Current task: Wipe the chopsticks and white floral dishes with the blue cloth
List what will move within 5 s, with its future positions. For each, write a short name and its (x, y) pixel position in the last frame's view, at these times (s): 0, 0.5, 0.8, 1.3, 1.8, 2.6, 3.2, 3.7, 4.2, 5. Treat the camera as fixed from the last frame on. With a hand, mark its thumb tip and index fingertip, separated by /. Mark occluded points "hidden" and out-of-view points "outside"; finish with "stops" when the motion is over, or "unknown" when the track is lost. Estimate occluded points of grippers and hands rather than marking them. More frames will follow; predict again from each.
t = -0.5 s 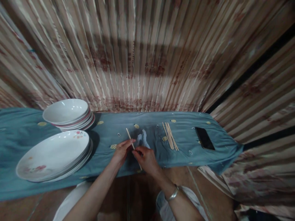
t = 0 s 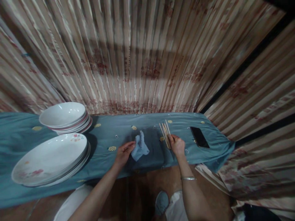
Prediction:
blue cloth: (140, 147) (140, 147) (140, 147) (140, 147) (140, 147) (106, 172) outside outside outside hidden
white floral plate: (52, 158) (52, 158) (52, 158) (52, 158) (52, 158) (52, 158) (52, 159) (50, 160) (22, 172) (111, 153)
left hand: (136, 145)/(135, 143) (133, 148)/(133, 144) (133, 149)/(133, 145) (127, 153)/(129, 150) (120, 160)/(121, 155) (51, 184)/(60, 170) (29, 174)/(24, 164) (32, 174)/(25, 163) outside (102, 168)/(93, 147)
right hand: (169, 136)/(168, 137) (163, 136)/(167, 135) (166, 136)/(166, 133) (165, 137)/(166, 134) (150, 138)/(151, 133) (134, 148)/(131, 148) (81, 153)/(81, 148) (76, 157)/(77, 147) unknown

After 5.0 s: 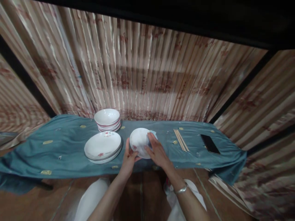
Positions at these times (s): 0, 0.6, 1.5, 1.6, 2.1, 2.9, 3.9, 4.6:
blue cloth: (144, 145) (142, 147) (155, 138) (156, 140) (147, 152) (147, 135) (144, 147) (146, 135)
white floral plate: (142, 142) (145, 143) (149, 145) stops
left hand: (138, 151)/(128, 139) (140, 150)/(137, 142) (144, 152)/(138, 142) (144, 152)/(137, 142) (143, 152)/(138, 142) (146, 153)/(138, 142) stops
right hand: (147, 146)/(149, 134) (148, 155)/(140, 153) (155, 146)/(151, 140) (156, 148)/(151, 144) (150, 155)/(147, 157) (147, 141)/(145, 136) (145, 153)/(143, 153) (148, 140)/(145, 135)

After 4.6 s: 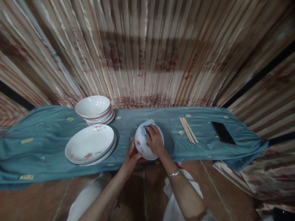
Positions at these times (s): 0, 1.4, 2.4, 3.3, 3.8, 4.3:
blue cloth: (145, 128) (141, 140) (155, 138) (140, 142) (145, 128) (150, 138)
right hand: (147, 133)/(144, 127) (142, 144)/(138, 137) (156, 144)/(153, 141) (142, 147)/(136, 143) (146, 136)/(144, 127) (153, 146)/(149, 140)

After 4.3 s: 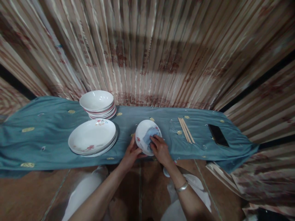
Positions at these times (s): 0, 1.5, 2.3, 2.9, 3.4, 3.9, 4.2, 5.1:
blue cloth: (150, 135) (150, 138) (140, 139) (143, 126) (152, 127) (151, 143) (146, 148) (143, 130)
right hand: (152, 143)/(149, 137) (152, 140)/(150, 137) (141, 144)/(137, 142) (143, 132)/(142, 125) (152, 133)/(151, 128) (152, 145)/(151, 145) (145, 150)/(142, 149) (144, 136)/(142, 128)

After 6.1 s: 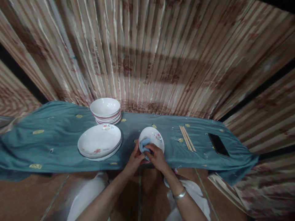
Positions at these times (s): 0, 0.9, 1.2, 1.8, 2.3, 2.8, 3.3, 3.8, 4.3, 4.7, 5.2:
blue cloth: (145, 145) (141, 132) (149, 128) (158, 137) (156, 144) (146, 147) (145, 135) (152, 141) (146, 143) (157, 142) (151, 141)
white floral plate: (151, 143) (152, 142) (152, 144) (151, 143) (147, 138) (148, 137) (150, 138) (149, 137) (149, 138) (149, 135) (153, 144)
left hand: (148, 153)/(138, 140) (146, 149)/(142, 137) (147, 150)/(141, 135) (146, 151)/(139, 138) (144, 147)/(136, 135) (145, 146)/(137, 134) (147, 147)/(138, 134) (147, 147)/(138, 134) (144, 144)/(139, 134) (140, 143)/(136, 134) (138, 139)/(141, 140)
right hand: (146, 151)/(143, 149) (143, 137)/(138, 131) (150, 129)/(148, 124) (159, 136)/(160, 135) (157, 144)/(157, 146) (146, 148)/(144, 149) (145, 139)/(143, 131) (152, 144)/(150, 140) (144, 153)/(141, 144) (153, 143)/(150, 143) unknown

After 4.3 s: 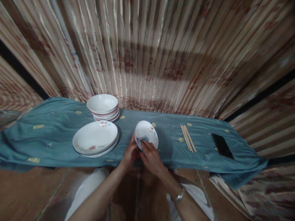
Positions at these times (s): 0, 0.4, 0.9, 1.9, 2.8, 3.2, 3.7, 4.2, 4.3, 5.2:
blue cloth: (142, 142) (153, 141) (147, 140) (134, 138) (136, 133) (146, 127) (154, 133) (143, 129) (139, 130) (147, 135)
white floral plate: (146, 136) (146, 134) (149, 143) (145, 138) (144, 140) (142, 140) (141, 139) (143, 139) (144, 139) (139, 139)
left hand: (139, 143)/(136, 132) (136, 142)/(133, 132) (133, 137)/(137, 138) (134, 143)/(136, 141) (135, 144)/(136, 142) (134, 141)/(136, 142) (132, 139)/(133, 139) (135, 141)/(136, 140) (135, 141)/(136, 140) (130, 137)/(133, 135)
right hand: (140, 152)/(138, 142) (149, 142)/(147, 141) unknown

